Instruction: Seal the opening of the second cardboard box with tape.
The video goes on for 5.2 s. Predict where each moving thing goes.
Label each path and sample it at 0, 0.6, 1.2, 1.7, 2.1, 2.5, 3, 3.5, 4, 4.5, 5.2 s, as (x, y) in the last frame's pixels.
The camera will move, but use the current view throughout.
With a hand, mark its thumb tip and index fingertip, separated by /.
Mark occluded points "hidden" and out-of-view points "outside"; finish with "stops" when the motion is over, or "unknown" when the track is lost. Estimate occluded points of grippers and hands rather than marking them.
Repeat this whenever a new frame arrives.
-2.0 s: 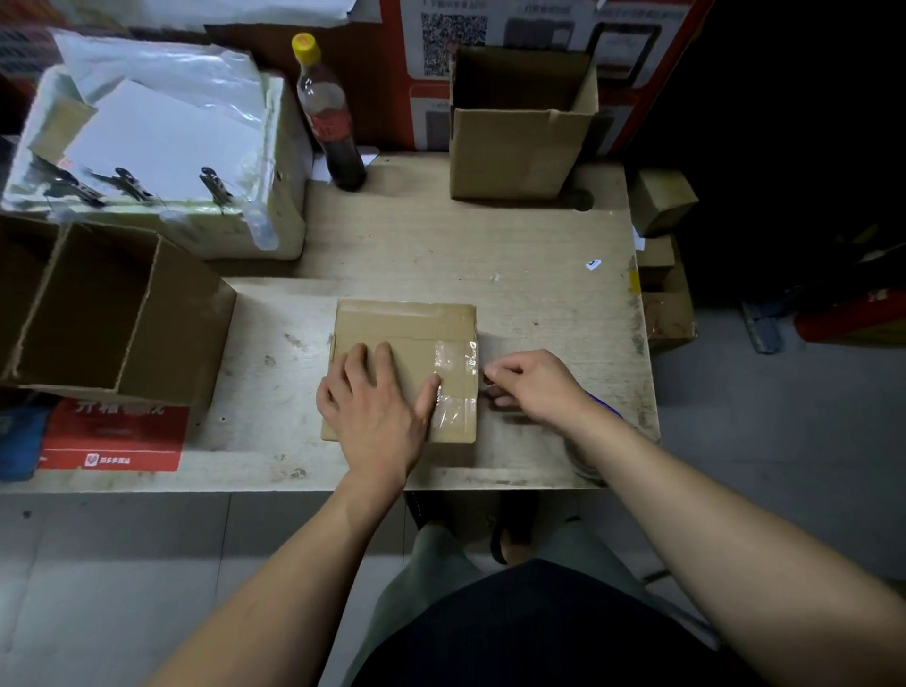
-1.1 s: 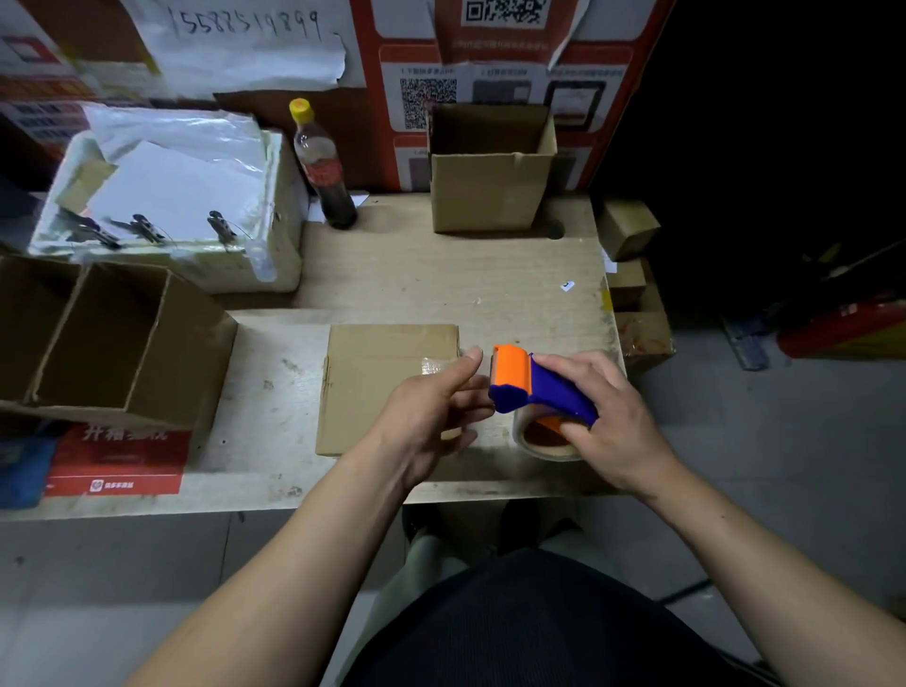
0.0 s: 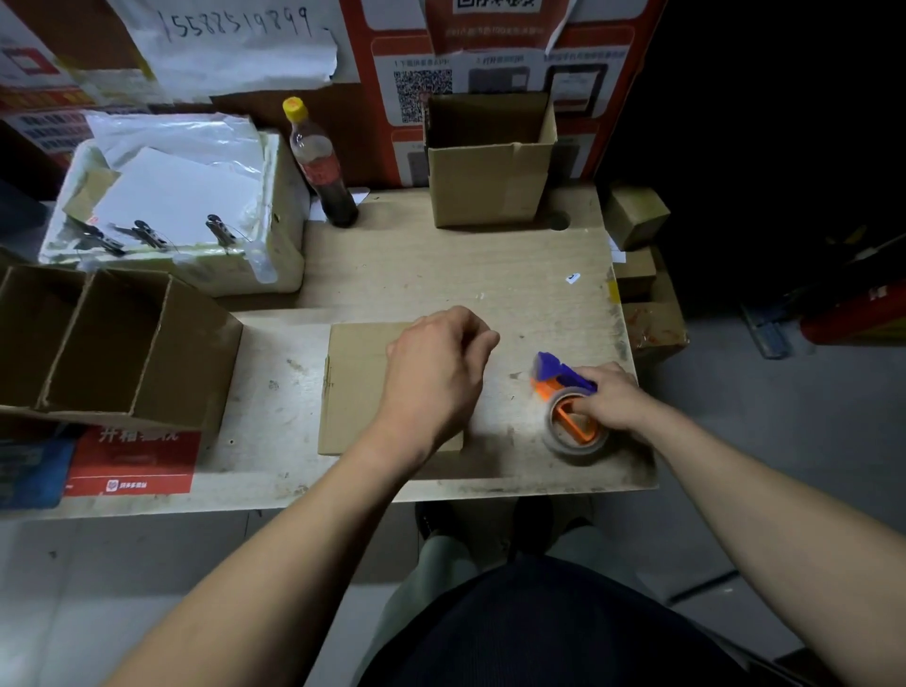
blue and orange tape dispenser: (571, 405) (563, 396) (563, 396) (563, 396) (563, 396) (563, 396) (563, 396) (563, 396) (563, 396) (557, 403) (539, 379)
left hand: (490, 331)/(484, 344) (432, 374)/(427, 391) (431, 388)/(414, 405) (450, 379)/(398, 393) (427, 379)/(401, 393) (421, 380)/(401, 391) (442, 379)/(402, 393) (409, 382)/(408, 387) (424, 378)/(412, 383) (446, 373)/(434, 375) (473, 364)/(477, 383)
right hand: (571, 401)/(562, 370) (476, 389)/(488, 390) (478, 389)/(480, 397) (463, 387)/(469, 398) (462, 382)/(449, 394) (485, 380)/(483, 382) (458, 368)/(467, 404) (444, 385)/(466, 407) (476, 395)/(481, 410) (568, 403)/(580, 383) (560, 396)/(543, 332)

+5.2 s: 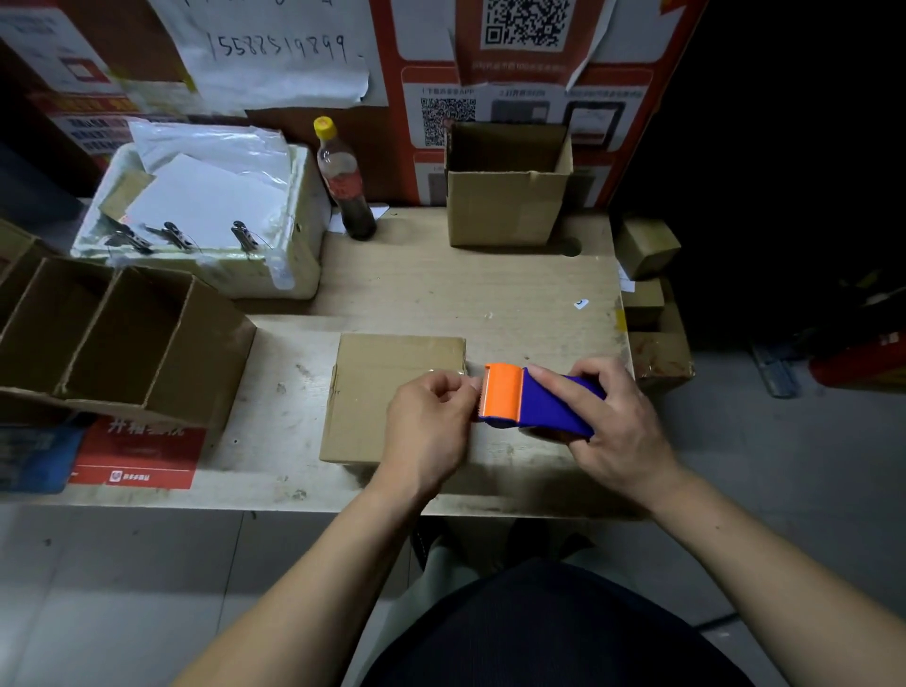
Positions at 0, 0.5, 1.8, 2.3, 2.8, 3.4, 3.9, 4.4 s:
blue and orange tape dispenser: (541, 401) (551, 409) (537, 427) stops
left hand: (477, 382)/(480, 400) (481, 369)/(475, 382) (433, 433)/(419, 449) (432, 429)/(403, 433) (429, 427)/(400, 431) (435, 418)/(403, 432) (427, 417)/(403, 428) (409, 420)/(402, 430)
right hand: (561, 419)/(547, 356) (580, 410)/(551, 369) (480, 437)/(485, 439) (477, 437)/(478, 440) (462, 440)/(460, 437) (455, 433)/(466, 460) (447, 403)/(469, 421) (453, 378)/(470, 394)

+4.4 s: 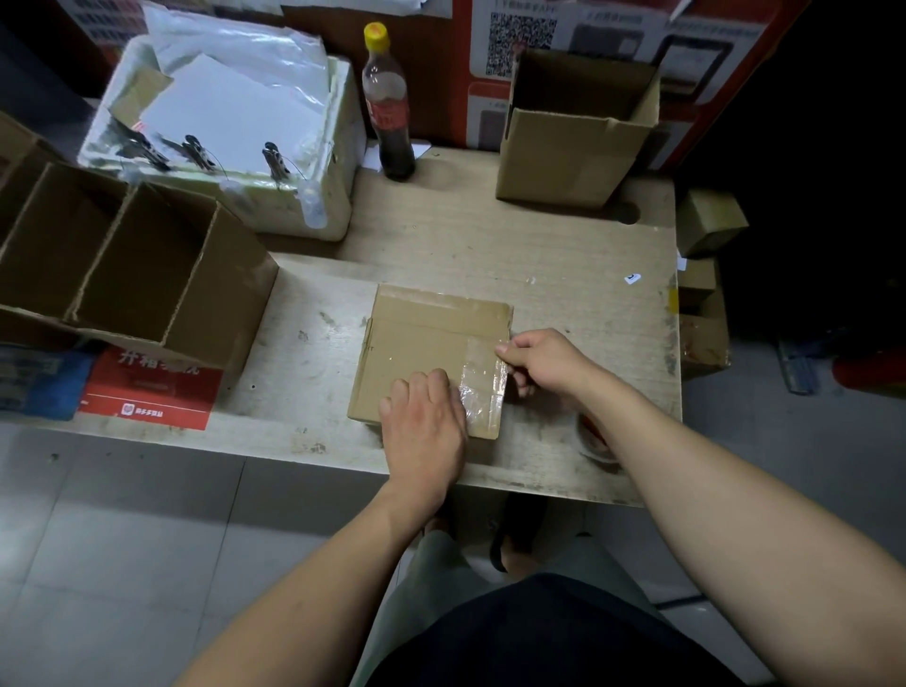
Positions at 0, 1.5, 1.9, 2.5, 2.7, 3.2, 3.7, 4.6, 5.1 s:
small closed cardboard box: (433, 361) (482, 309) (467, 325) (446, 386) stops
left hand: (446, 387)/(437, 397) (505, 394)/(402, 315) (529, 430)/(500, 362) (462, 406)/(423, 358) (474, 415)/(420, 357) (476, 415)/(423, 359) (475, 417)/(411, 362) (474, 414)/(405, 365) (475, 415)/(407, 369)
right hand: (495, 347)/(513, 367) (509, 338)/(508, 329) (509, 357)/(520, 332) (510, 359)/(517, 315) (502, 364)/(505, 332) (506, 363)/(522, 355) (511, 369)/(538, 380) (494, 394)/(524, 420) (529, 400)/(535, 419)

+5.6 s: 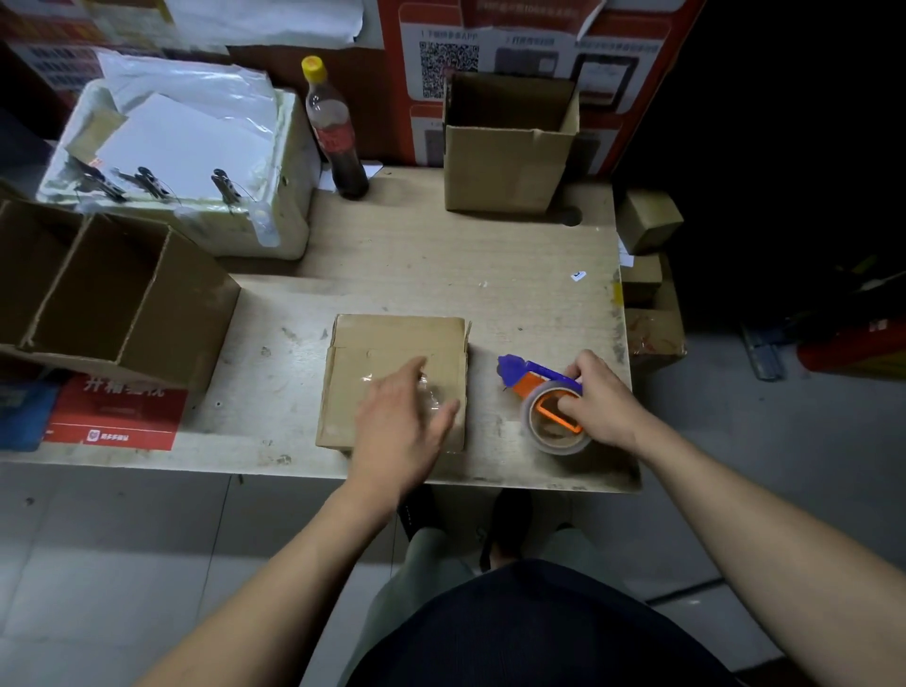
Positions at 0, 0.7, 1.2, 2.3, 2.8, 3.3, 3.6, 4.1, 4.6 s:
blue and orange tape dispenser: (549, 404) (573, 393) (577, 418) (555, 401) stops
left hand: (453, 397)/(421, 364) (454, 352)/(456, 373) (497, 331)/(482, 348) (435, 353)/(421, 374) (432, 358)/(384, 359) (425, 364)/(376, 356) (422, 364)/(378, 357) (415, 353)/(392, 353) (421, 358)/(399, 355)
right hand: (554, 399)/(566, 379) (582, 400)/(567, 346) (586, 414)/(567, 377) (478, 361)/(488, 369) (473, 365)/(478, 374) (464, 357)/(452, 376) (473, 385)/(470, 389) (462, 363)/(463, 386) (453, 361)/(467, 389)

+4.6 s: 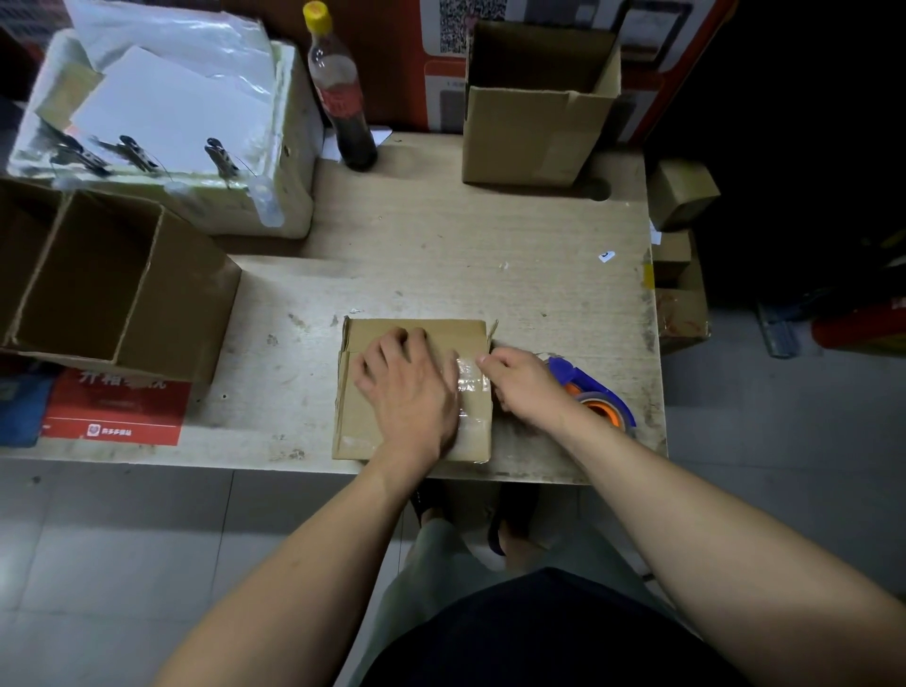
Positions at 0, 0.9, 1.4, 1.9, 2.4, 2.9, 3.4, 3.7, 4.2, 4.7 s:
blue and orange tape dispenser: (593, 399) (593, 399) (584, 407) (591, 390) (588, 391) (599, 405) (618, 411) stops
left hand: (444, 351)/(419, 347) (418, 358)/(335, 354) (418, 346)/(340, 344) (511, 351)/(501, 373) (510, 360)/(512, 385) (556, 324)/(543, 340) (494, 323)/(489, 336) (460, 349)/(454, 362) (452, 353)/(438, 365) (452, 353)/(430, 370)
right hand: (478, 354)/(493, 384) (478, 355)/(502, 384) (571, 383)/(562, 353) (586, 397)/(592, 338) (591, 415)/(582, 344) (600, 395)/(583, 351) (507, 365)/(504, 353) (498, 395)/(512, 386) (513, 359)/(527, 367) (488, 358)/(513, 380)

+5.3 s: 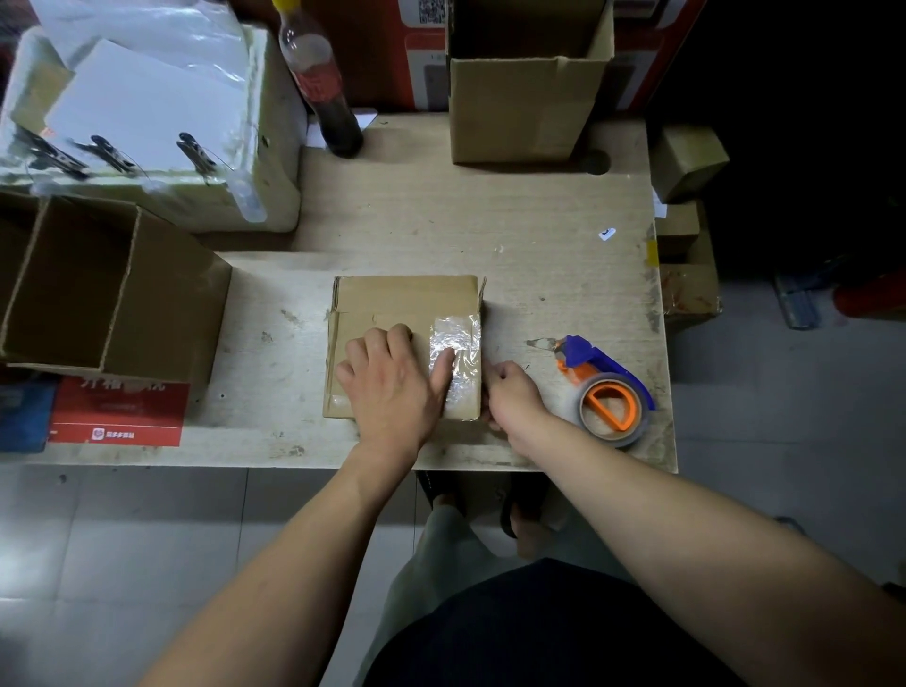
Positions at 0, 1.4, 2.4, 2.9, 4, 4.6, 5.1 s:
blue and orange tape dispenser: (604, 391) (604, 391) (604, 391) (604, 391) (566, 378) (583, 381) (600, 420)
left hand: (444, 349)/(401, 352) (423, 355)/(408, 350) (429, 356)/(408, 349) (432, 359)/(413, 352) (499, 351)/(504, 367) (523, 350)/(517, 359) (465, 336)/(464, 349)
right hand: (484, 352)/(481, 378) (452, 354)/(485, 380) (456, 368)/(486, 399) (556, 367)/(549, 357) (585, 403)/(573, 330) (601, 379)/(575, 327) (522, 330)/(498, 329)

